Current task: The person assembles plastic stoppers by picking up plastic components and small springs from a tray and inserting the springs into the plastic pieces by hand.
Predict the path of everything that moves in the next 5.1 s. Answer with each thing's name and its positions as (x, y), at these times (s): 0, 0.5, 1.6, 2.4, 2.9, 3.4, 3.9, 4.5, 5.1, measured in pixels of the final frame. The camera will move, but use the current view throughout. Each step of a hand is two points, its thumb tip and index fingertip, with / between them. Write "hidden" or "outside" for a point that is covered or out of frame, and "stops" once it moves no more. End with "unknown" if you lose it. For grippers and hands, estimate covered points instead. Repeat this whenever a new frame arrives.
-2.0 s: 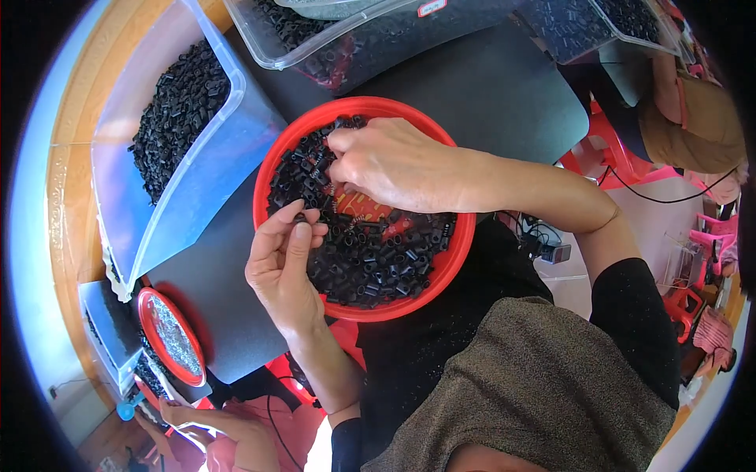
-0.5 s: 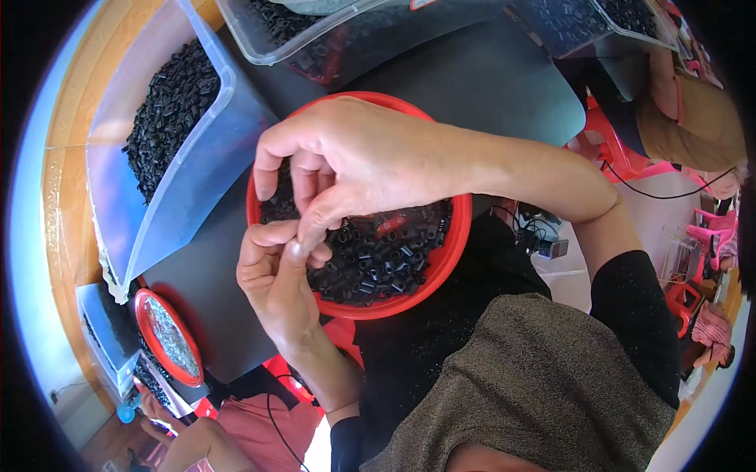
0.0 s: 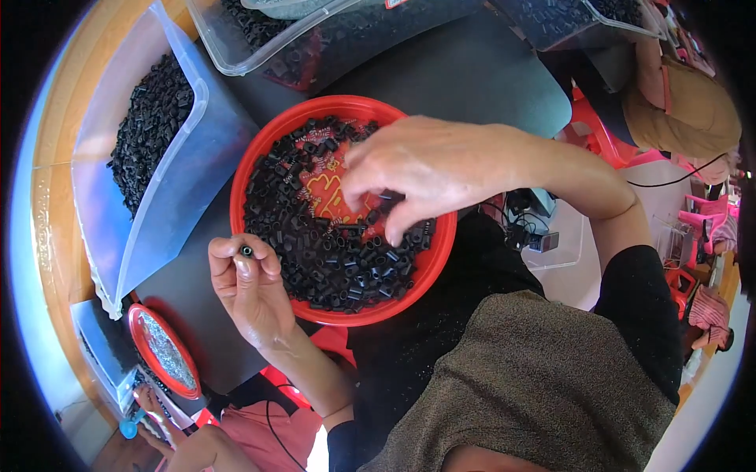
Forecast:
small black plastic stopper: (246, 251) (250, 250) (266, 244) (283, 235) (285, 238) (290, 232) (299, 234) (309, 235) (102, 212)
left hand: (242, 262)/(232, 244) (248, 261)/(238, 244) (261, 250)/(254, 237) (280, 238)/(273, 229) (282, 242)/(275, 237) (292, 238)/(286, 233) (298, 241)/(290, 237) (301, 242)/(300, 239) (309, 254)/(296, 252)
right hand: (382, 215)/(366, 193) (402, 204)/(386, 176) (377, 171)/(378, 163) (297, 227)/(272, 215) (304, 232)/(288, 225) (307, 233)/(274, 215) (312, 227)/(283, 197) (318, 233)/(301, 206) (323, 250)/(303, 223)

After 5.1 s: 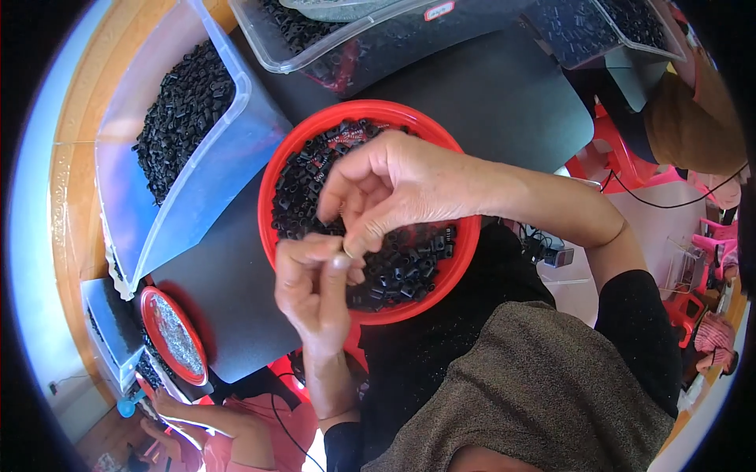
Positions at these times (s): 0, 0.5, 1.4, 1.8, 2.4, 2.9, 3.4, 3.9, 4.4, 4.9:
small black plastic stopper: (130, 191) (47, 174) hidden hidden hidden hidden hidden hidden hidden hidden
small black plastic stopper: hidden hidden hidden hidden (368, 199) (371, 201) (353, 209) (344, 216) (331, 220) (319, 224)
left hand: (339, 250)/(327, 248) (52, 194)/(48, 185) (350, 187)/(342, 180) (346, 184)/(339, 176) (360, 211)/(353, 192) (357, 212)/(353, 207) (344, 218)/(342, 207) (341, 226)/(331, 214) (327, 234)/(317, 225) (313, 232)/(306, 217)
right hand: (354, 247)/(335, 220) (413, 154)/(411, 145) (437, 164)/(445, 161) (416, 170)/(424, 161) (377, 197)/(373, 190) (394, 206)/(381, 189) (367, 208)/(371, 213) (364, 205)/(359, 197) (342, 233)/(353, 219) (380, 194)/(385, 185)

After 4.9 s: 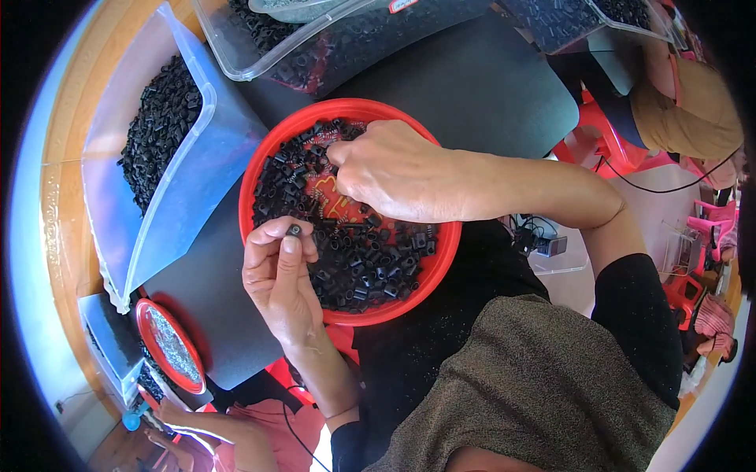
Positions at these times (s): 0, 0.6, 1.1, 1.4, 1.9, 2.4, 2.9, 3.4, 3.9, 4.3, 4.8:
small black plastic stopper: (294, 230) (304, 225) (313, 230) (315, 234) (320, 231) (316, 234) (314, 239) (320, 235) (323, 233) (313, 242) hidden
left hand: (289, 239)/(282, 224) (301, 234)/(293, 221) (307, 238)/(299, 227) (308, 240)/(301, 232) (316, 238)/(309, 230) (314, 241)/(309, 239) (311, 245)/(303, 241) (316, 241)/(308, 236) (318, 238)/(311, 235) (315, 247)/(307, 246) (322, 250)/(314, 247)
right hand: (356, 195)/(361, 186) (321, 226)/(324, 206) (329, 231)/(330, 221) (336, 231)/(329, 227) (335, 227)/(339, 230) (333, 234)/(333, 223) (331, 239)/(340, 237) (331, 231)/(335, 231) (334, 228)/(336, 233) (328, 240)/(334, 238) (329, 257)/(337, 247)

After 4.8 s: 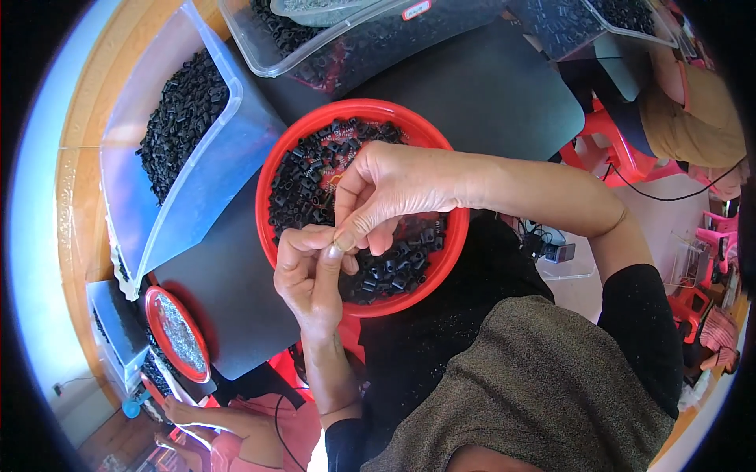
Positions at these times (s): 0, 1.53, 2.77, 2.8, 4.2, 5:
left hand: (335, 239)/(327, 236) (316, 222)/(310, 215) (370, 199)/(372, 185) (362, 197)/(364, 180) (328, 232)/(322, 216) (319, 238)/(309, 223)
right hand: (341, 244)/(349, 237) (327, 208)/(337, 214) (426, 154)/(430, 147) (427, 161)/(433, 154) (426, 202)/(433, 191) (426, 216)/(438, 207)

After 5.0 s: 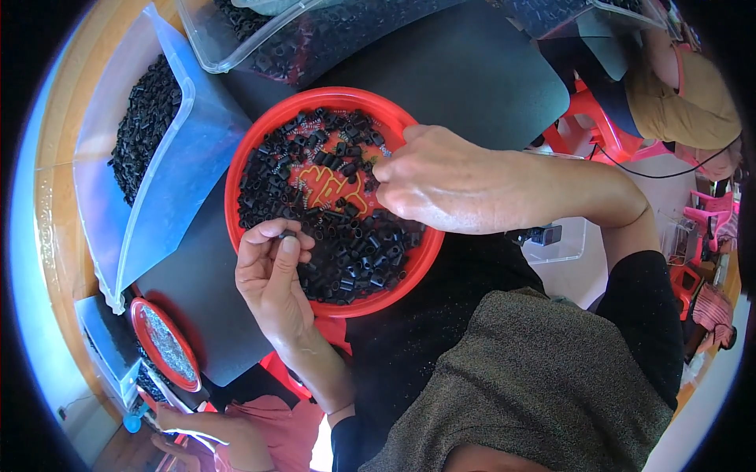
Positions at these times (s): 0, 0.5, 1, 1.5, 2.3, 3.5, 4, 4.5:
small black plastic stopper: (288, 235) (287, 239) (289, 233) (278, 233) (263, 234) (284, 220) (291, 220) (308, 227)
left hand: (290, 241)/(278, 225) (279, 241)/(275, 229) (281, 236)/(272, 229) (253, 217)/(245, 212) (258, 240)/(253, 236) (283, 230)/(275, 223) (285, 226)/(281, 221) (297, 232)/(294, 227)
right hand: (402, 208)/(414, 198) (376, 217)/(378, 204) (311, 228)/(308, 219) (263, 221)/(234, 183) (350, 205)/(351, 192) (298, 210)/(252, 191) (301, 209)/(249, 186) (311, 228)/(282, 188)

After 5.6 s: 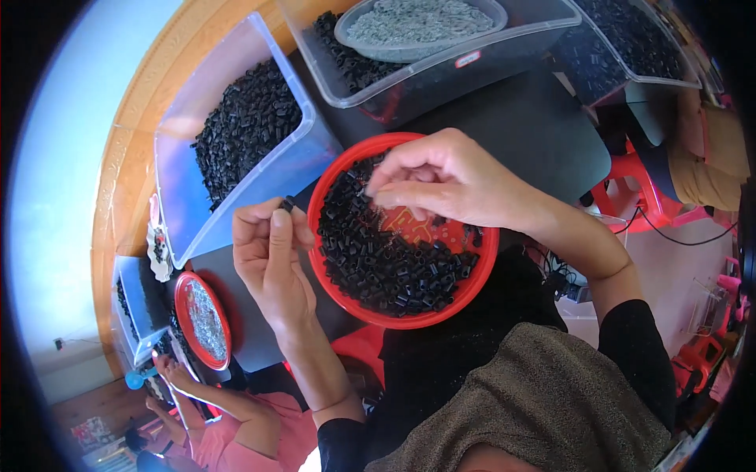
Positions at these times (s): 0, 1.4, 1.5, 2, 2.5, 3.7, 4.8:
small black plastic stopper: hidden hidden hidden (350, 229) (341, 236) (368, 231) (344, 239)
left hand: (282, 212)/(279, 206) (352, 215)/(347, 203) (366, 222)/(361, 208) (340, 230)/(340, 221) (339, 241)/(333, 224) (364, 238)/(353, 225) (340, 245)/(335, 231)
right hand: (377, 208)/(379, 205) (427, 207)/(431, 194) (425, 205)/(428, 193) (401, 206)/(397, 201) (426, 196)/(430, 191) (397, 225)/(406, 217) (414, 214)/(430, 201)

